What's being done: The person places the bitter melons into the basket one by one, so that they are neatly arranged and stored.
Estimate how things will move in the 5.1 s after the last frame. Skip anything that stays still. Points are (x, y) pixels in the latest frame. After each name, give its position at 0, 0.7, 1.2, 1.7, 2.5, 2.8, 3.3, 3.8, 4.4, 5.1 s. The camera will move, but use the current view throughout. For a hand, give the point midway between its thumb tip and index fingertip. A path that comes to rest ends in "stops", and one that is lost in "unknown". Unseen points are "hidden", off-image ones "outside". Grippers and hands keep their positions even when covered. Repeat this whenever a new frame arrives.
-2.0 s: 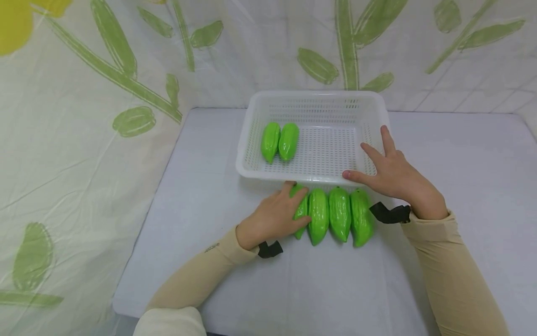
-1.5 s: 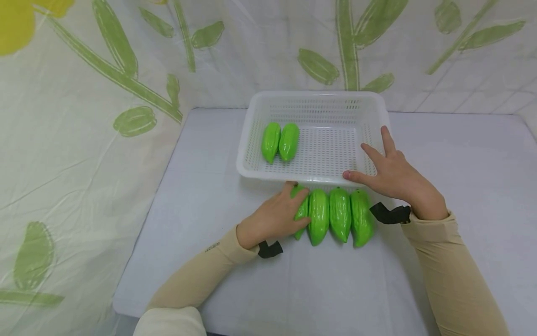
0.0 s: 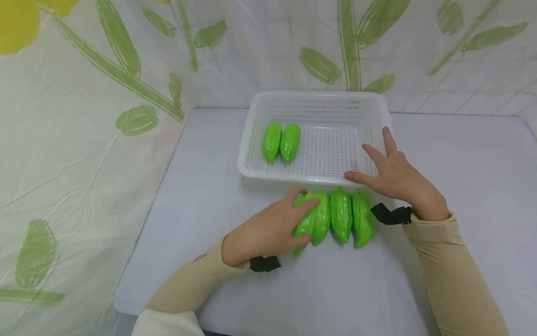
green bitter melon: (303, 224) (300, 214) (296, 197) (294, 176) (295, 153) (297, 148) (301, 144) (306, 137) (312, 135) (312, 142)
left hand: (313, 218) (310, 211) (305, 192) (303, 170) (302, 144) (304, 139) (308, 134) (313, 128) (319, 125) (320, 133)

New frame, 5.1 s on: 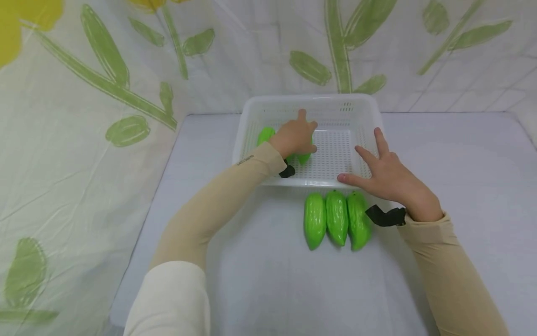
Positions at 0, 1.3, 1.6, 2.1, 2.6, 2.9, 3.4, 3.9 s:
left hand: (312, 136) (308, 141) (309, 140) (309, 140) (309, 140) (308, 140) (313, 133) (320, 128)

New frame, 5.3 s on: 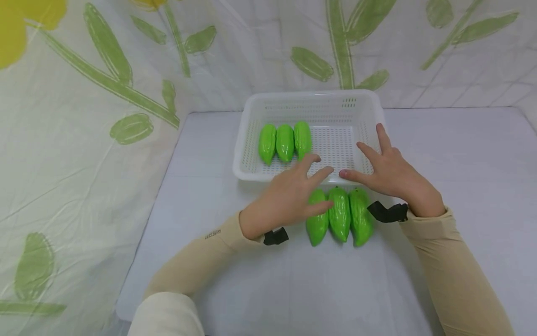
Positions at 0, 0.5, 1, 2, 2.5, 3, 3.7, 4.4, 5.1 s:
green bitter melon: (317, 218) (317, 218) (317, 218) (318, 215) (318, 215) (317, 216) (322, 220) (326, 223) (314, 184)
left hand: (329, 186) (328, 205) (327, 213) (327, 210) (327, 210) (327, 210) (331, 217) (336, 219) (322, 178)

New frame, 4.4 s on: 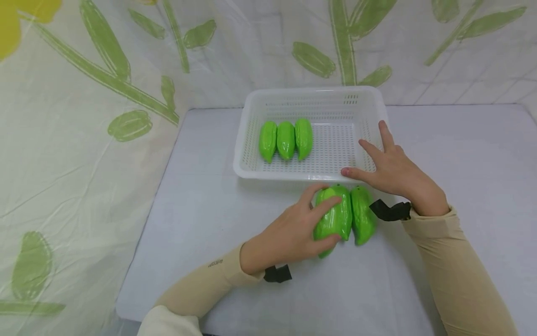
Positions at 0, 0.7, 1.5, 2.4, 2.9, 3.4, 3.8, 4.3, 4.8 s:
green bitter melon: (328, 222) (316, 183) (314, 161) (320, 141) (325, 136) (327, 128) (328, 129) (327, 137) (324, 142)
left hand: (338, 218) (324, 176) (320, 149) (328, 127) (333, 122) (335, 114) (335, 116) (336, 125) (333, 130)

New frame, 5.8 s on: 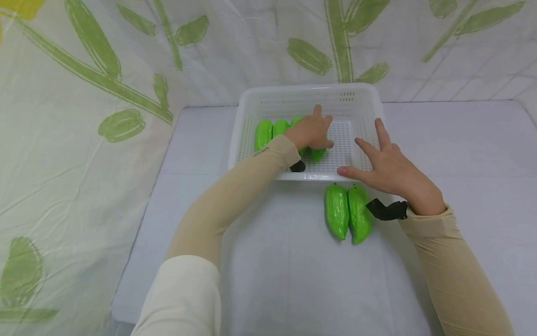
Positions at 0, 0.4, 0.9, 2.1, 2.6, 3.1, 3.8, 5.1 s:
left hand: (329, 129) (330, 119) (333, 113) (343, 207) (346, 216) (345, 215) (350, 210) (347, 212)

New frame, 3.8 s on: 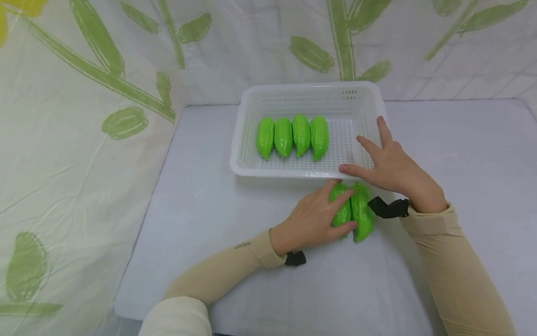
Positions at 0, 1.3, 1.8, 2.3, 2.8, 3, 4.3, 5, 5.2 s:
green bitter melon: (341, 209) (339, 211) (344, 217) (346, 219) (332, 191) (328, 181) (342, 127) (351, 117) (350, 118)
left hand: (352, 207) (349, 210) (354, 219) (355, 221) (341, 190) (338, 179) (355, 121) (361, 112) (359, 112)

